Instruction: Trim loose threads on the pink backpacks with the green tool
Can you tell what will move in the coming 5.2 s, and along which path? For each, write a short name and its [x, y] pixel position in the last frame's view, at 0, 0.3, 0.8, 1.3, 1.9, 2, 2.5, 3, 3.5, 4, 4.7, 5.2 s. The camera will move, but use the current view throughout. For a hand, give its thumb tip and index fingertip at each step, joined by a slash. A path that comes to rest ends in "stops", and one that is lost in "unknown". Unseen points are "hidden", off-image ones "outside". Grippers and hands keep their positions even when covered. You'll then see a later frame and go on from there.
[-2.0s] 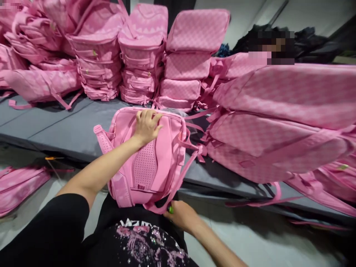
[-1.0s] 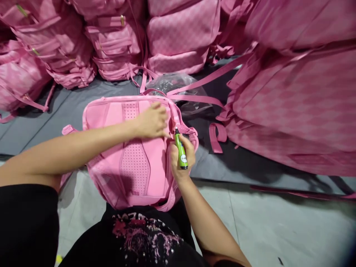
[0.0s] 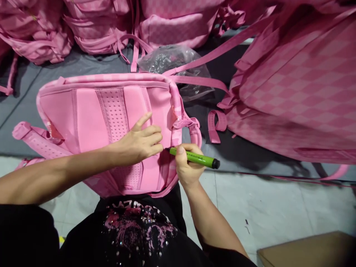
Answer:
green pen-shaped trimming tool: [194, 157] [192, 157] [192, 156] [186, 155] [175, 198] [179, 211] [158, 188] [145, 206] [154, 171] [147, 146] [154, 151] [146, 152]
pink backpack with padded back: [111, 133] [112, 134] [112, 131] [108, 142] [94, 172] [77, 189] [145, 215] [137, 203] [144, 184] [136, 173] [134, 169] [133, 170]
left hand: [159, 146]/[156, 148] [158, 145]/[155, 148] [158, 145]/[156, 148] [159, 148]/[155, 148] [141, 152]/[134, 147] [130, 173]/[111, 167] [127, 169]/[130, 160] [129, 144]/[131, 90] [137, 137]/[148, 99] [136, 128]/[142, 97] [136, 129]/[142, 100] [134, 126]/[140, 100]
right hand: [177, 145]/[175, 150] [172, 146]/[171, 150] [170, 148]/[170, 151] [170, 148]/[168, 153] [166, 176]/[163, 168] [168, 185]/[159, 194] [150, 180]/[133, 172] [136, 183]/[116, 188] [140, 166]/[137, 147] [136, 153]/[133, 144] [147, 152]/[139, 145] [136, 150]/[135, 145]

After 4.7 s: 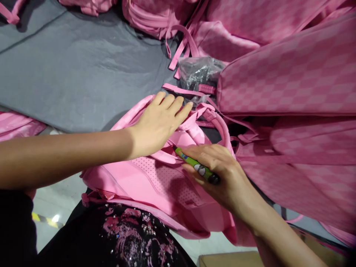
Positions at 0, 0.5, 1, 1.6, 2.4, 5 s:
green pen-shaped trimming tool: [196, 165] [186, 163] [183, 163] [173, 159] [163, 152] hidden
pink backpack with padded back: [161, 174] [161, 175] [162, 178] [170, 187] [171, 180] [154, 166]
left hand: [172, 132]/[193, 105] [172, 128]/[192, 104] [171, 128]/[188, 104] [143, 129]/[181, 99] [139, 123]/[177, 101] [125, 118]/[157, 97]
right hand: [184, 163]/[178, 152] [173, 157]/[172, 150] [172, 153]/[171, 151] [163, 153]/[160, 144] [155, 148]/[153, 140] unknown

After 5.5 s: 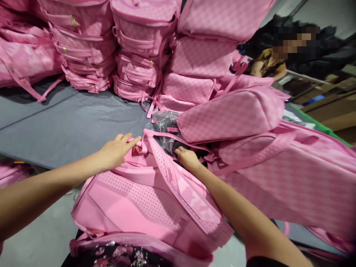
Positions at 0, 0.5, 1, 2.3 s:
green pen-shaped trimming tool: hidden [205, 148] [172, 165] [119, 155]
pink backpack with padded back: [145, 204] [149, 208] [138, 219] [139, 206]
black card tag: hidden [179, 141] [150, 146] hidden
left hand: [121, 157]/[139, 138] [143, 151]/[149, 132] [134, 165]/[141, 163] [114, 167]/[111, 143]
right hand: [179, 154]/[176, 153] [186, 145]/[185, 146] [155, 147]/[162, 154] [112, 162]/[115, 159]

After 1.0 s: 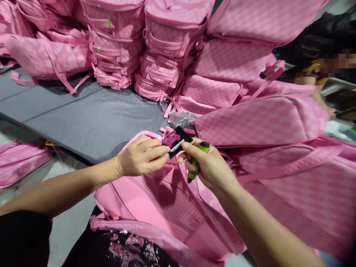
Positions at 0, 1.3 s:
green pen-shaped trimming tool: [197, 161] [139, 148]
pink backpack with padded back: [161, 204] [154, 197]
left hand: [159, 157]/[166, 155] [134, 158]/[134, 136]
right hand: [183, 141]/[187, 150] [133, 153]/[135, 152]

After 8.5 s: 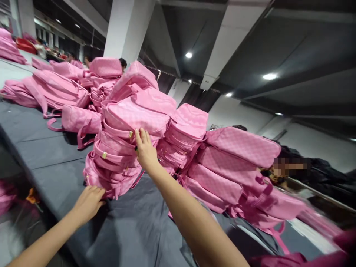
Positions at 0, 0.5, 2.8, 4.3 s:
green pen-shaped trimming tool: [136, 149] [135, 199] hidden outside
stack of pink backpacks: [123, 147] [123, 176] [128, 211] [128, 211]
left hand: [102, 197]/[104, 196] [91, 251]/[86, 256] outside [192, 249]/[180, 231]
right hand: [142, 149]/[136, 130] [141, 187]/[131, 162] outside outside

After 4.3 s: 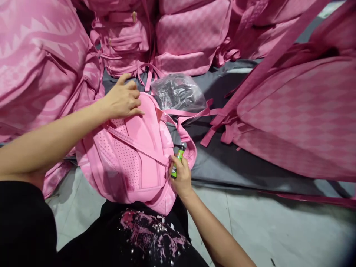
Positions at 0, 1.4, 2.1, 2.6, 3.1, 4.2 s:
green pen-shaped trimming tool: [178, 161] [172, 148] [165, 146] hidden [150, 173] [155, 149]
pink backpack with padded back: [131, 152] [116, 140] [111, 144] [95, 173] [140, 193] [145, 169]
left hand: [146, 116]/[135, 112] [148, 140]/[149, 143] [151, 142]/[144, 142] [125, 178]/[138, 165] [126, 159]/[127, 154] [141, 135]/[149, 112]
right hand: [171, 168]/[169, 155] [159, 143]/[163, 144] [154, 144]/[156, 146] unknown

